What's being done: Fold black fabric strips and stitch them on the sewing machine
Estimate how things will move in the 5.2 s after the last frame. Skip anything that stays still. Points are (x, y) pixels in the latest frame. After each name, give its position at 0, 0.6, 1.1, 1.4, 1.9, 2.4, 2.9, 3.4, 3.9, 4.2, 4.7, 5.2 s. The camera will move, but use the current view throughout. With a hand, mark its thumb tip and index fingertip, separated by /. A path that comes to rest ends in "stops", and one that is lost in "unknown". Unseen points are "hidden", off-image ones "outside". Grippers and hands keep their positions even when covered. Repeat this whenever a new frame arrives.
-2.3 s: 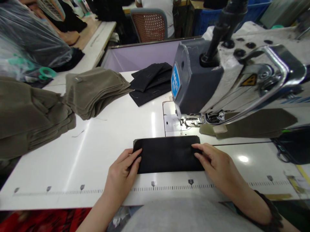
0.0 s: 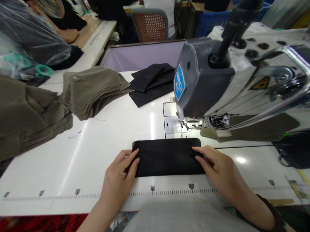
black folded fabric piece: (168, 157) (167, 157) (168, 157) (169, 159) (171, 160) (170, 160) (169, 157) (169, 156) (165, 156) (167, 138) (171, 121) (171, 120)
left hand: (137, 159)/(141, 150) (138, 159)/(141, 150) (137, 159)/(140, 150) (136, 159)/(141, 150) (135, 160)/(141, 151) (138, 157)/(141, 150) (161, 157)/(159, 143) (175, 166)/(167, 141) (149, 165)/(146, 148) (172, 150)/(163, 130) (185, 142)/(180, 125) (183, 142)/(180, 124)

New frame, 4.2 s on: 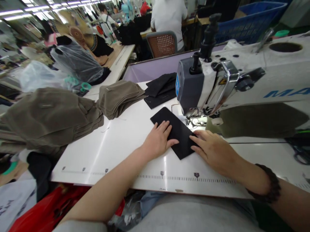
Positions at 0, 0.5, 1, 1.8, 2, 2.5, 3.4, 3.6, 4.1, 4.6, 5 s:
black folded fabric piece: (174, 132) (177, 118) (178, 117) (177, 115) (177, 116) (176, 114) (174, 106) (173, 106) (164, 131) (165, 133) (165, 128)
left hand: (179, 142)/(171, 126) (191, 137)/(186, 122) (189, 136)/(186, 121) (188, 134)/(187, 120) (188, 136)/(188, 129) (186, 133)/(188, 130) (186, 125)/(185, 125) (186, 124)/(185, 124) (191, 145)/(186, 139) (188, 146)/(186, 147) (185, 139)/(187, 138)
right hand: (192, 146)/(189, 138) (195, 139)/(190, 132) (196, 138)/(191, 131) (195, 137)/(190, 128) (196, 140)/(191, 134) (195, 137)/(191, 133) (194, 135)/(190, 129) (194, 135)/(190, 128) (195, 142)/(191, 136) (195, 148)/(194, 145) (195, 142)/(192, 136)

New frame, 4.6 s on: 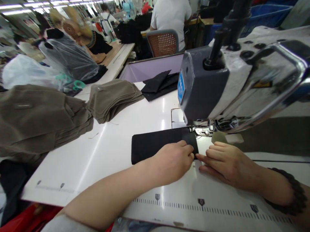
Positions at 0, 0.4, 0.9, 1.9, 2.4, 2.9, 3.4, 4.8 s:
black folded fabric piece: (164, 144) (163, 138) (162, 127) (161, 121) (174, 135) (176, 129) (177, 124) (177, 122)
left hand: (192, 163)/(189, 163) (188, 153)/(189, 151) (186, 141)/(189, 138) (175, 130)/(180, 124) (152, 130)/(150, 111) (194, 153)/(188, 138) (191, 148)/(190, 133) (190, 147)/(191, 133)
right hand: (201, 167)/(199, 161) (200, 158)/(196, 149) (199, 152)/(195, 144) (200, 152)/(196, 145) (202, 151)/(196, 145) (204, 153)/(196, 149) (202, 152)/(195, 145) (200, 153)/(195, 145)

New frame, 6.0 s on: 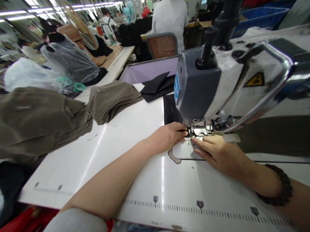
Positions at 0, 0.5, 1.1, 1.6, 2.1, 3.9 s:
black folded fabric piece: (174, 116) (173, 114) (163, 146) (163, 145) (162, 134) (160, 100)
olive and black fabric piece: (271, 135) (271, 135) (271, 135) (271, 135) (271, 135) (271, 129)
left hand: (186, 139)/(188, 135) (186, 137)/(188, 133) (195, 170)/(187, 159) (189, 162)/(186, 161) (185, 148)/(187, 145) (175, 155)/(178, 150)
right hand: (196, 149)/(192, 141) (196, 149)/(192, 140) (200, 159)/(194, 150) (198, 166)/(195, 159) (197, 153)/(193, 147) (230, 151)/(233, 149)

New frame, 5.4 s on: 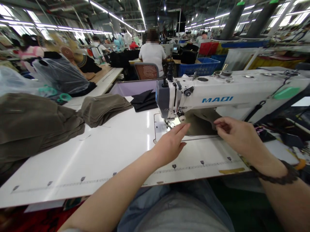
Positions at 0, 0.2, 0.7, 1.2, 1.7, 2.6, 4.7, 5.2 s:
olive and black fabric piece: (203, 122) (216, 138) (159, 158) (153, 144) (155, 139) (158, 138) (156, 149) (157, 150)
left hand: (184, 142)/(190, 125) (199, 147)/(207, 141) (135, 170)/(141, 170) (136, 158)/(129, 139) (138, 154)/(141, 149) (138, 154)/(141, 150) (137, 156)/(140, 150) (136, 157)/(140, 151)
right hand: (218, 128)/(214, 125) (215, 160)/(206, 158) (193, 197)/(177, 166) (179, 152)/(180, 148) (181, 150)/(180, 150) (182, 150)/(180, 149) (185, 159)/(184, 151) (187, 159)/(187, 152)

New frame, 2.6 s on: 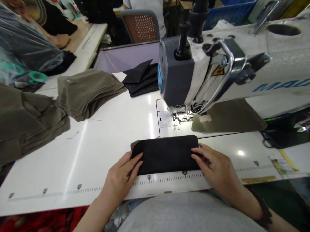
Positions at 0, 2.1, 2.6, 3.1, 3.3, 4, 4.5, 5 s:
olive and black fabric piece: (166, 155) (171, 157) (172, 156) (171, 156) (169, 157) (166, 155) (164, 156) (162, 124)
left hand: (139, 162)/(143, 154) (138, 160)/(141, 152) (137, 162)/(142, 154) (137, 159)/(141, 153) (136, 158)/(139, 154) (169, 164)/(165, 146) (152, 163)/(142, 139) (164, 127)/(160, 111)
right hand: (196, 155)/(192, 151) (197, 160)/(196, 149) (199, 158)/(199, 148) (198, 160)/(198, 149) (195, 160)/(194, 151) (177, 164)/(176, 152) (183, 166)/(179, 145) (181, 142)/(175, 138)

